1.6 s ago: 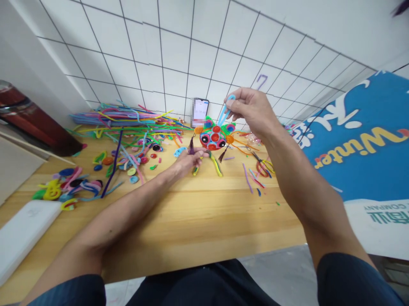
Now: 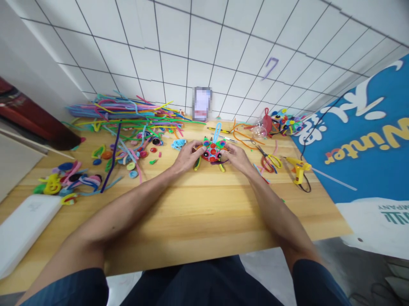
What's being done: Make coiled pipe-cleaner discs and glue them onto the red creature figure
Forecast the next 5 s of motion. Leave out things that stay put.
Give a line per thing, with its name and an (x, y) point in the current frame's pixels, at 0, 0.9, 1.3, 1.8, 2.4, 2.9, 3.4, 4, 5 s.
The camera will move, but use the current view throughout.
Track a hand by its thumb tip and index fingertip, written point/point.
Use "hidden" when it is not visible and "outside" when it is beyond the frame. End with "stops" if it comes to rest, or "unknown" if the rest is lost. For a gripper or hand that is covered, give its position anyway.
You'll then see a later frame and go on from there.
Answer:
left hand: (206, 148)/(206, 146) (197, 140)/(200, 145) (189, 131)/(190, 135) (205, 158)/(200, 142) (209, 159)/(206, 149) stops
right hand: (220, 151)/(218, 149) (221, 151)/(219, 148) (234, 146)/(234, 142) (221, 159)/(223, 148) (218, 158)/(219, 153) (218, 159)/(218, 153) (223, 156)/(219, 144) (219, 150)/(209, 146) (219, 156)/(222, 144)

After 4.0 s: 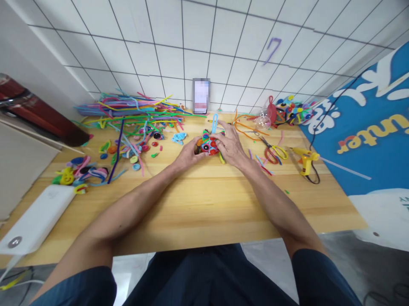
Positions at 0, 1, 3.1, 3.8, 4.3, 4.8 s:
right hand: (218, 142)/(208, 138) (218, 147)/(221, 135) (216, 149)/(219, 144) (216, 147)/(218, 143) (214, 151)/(219, 141) (216, 153)/(220, 139)

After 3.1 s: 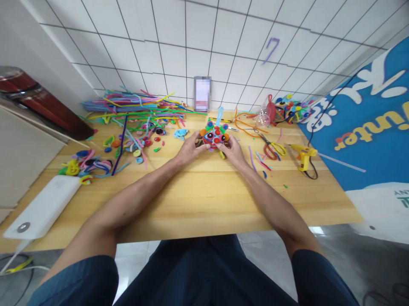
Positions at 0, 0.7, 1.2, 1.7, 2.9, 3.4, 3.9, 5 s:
left hand: (210, 146)/(208, 134) (213, 152)/(208, 133) (209, 153)/(207, 133) (209, 152)/(207, 133) (197, 136)/(198, 134) (223, 156)/(221, 151) (230, 223)/(226, 194) (240, 182)/(246, 172)
right hand: (217, 144)/(220, 139) (217, 142)/(219, 138) (215, 146)/(220, 137) (217, 148)/(220, 135) (229, 140)/(229, 134) unknown

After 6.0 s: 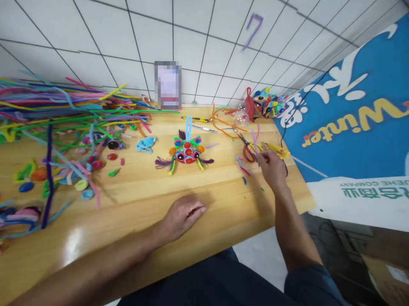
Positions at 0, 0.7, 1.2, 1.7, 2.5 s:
bunch of short pipe-cleaner offcuts: (251, 155) (249, 165) (245, 163) stops
right hand: (254, 153)/(255, 159) (249, 155)/(247, 154) (256, 162)/(254, 160) unknown

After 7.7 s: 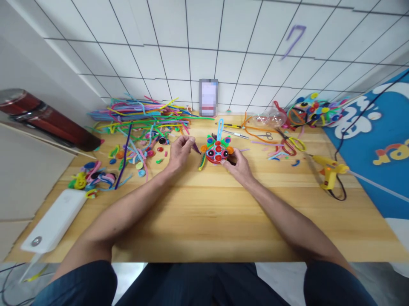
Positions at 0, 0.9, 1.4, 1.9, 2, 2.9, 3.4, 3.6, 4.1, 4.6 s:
left hand: (196, 137)/(193, 143) (223, 157)/(219, 154) (232, 166)/(230, 157) (231, 164)/(227, 162) (236, 171)/(230, 166) (234, 167)/(231, 173) (237, 173)/(231, 179) (236, 179)/(231, 184) (178, 114)/(166, 124) (197, 137)/(192, 145)
right hand: (220, 161)/(224, 153) (233, 163)/(239, 144) (231, 167)/(226, 167) (242, 156)/(240, 157) (237, 161)/(234, 162) (236, 169)/(230, 158) (230, 177)/(223, 170) (232, 183)/(227, 176) (273, 138)/(267, 145) (229, 155)/(224, 150)

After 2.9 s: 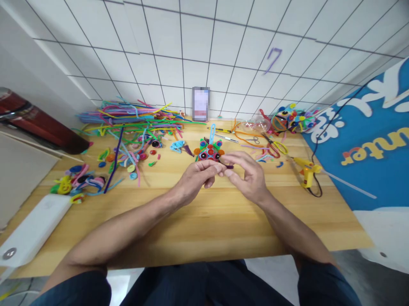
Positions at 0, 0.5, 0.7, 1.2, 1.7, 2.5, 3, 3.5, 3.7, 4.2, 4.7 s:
left hand: (225, 166)/(222, 173) (227, 172)/(222, 179) (227, 178)/(222, 183) (173, 118)/(162, 127) (190, 140)/(185, 148) (200, 149)/(195, 154) stops
right hand: (227, 169)/(221, 158) (221, 177)/(215, 171) (223, 182)/(219, 175) (258, 141)/(254, 147) (220, 157)/(216, 152) (246, 144)/(244, 147) (209, 167)/(219, 163) (215, 161)/(217, 164) (228, 158)/(228, 160) (214, 164)/(214, 166) (207, 166)/(213, 168)

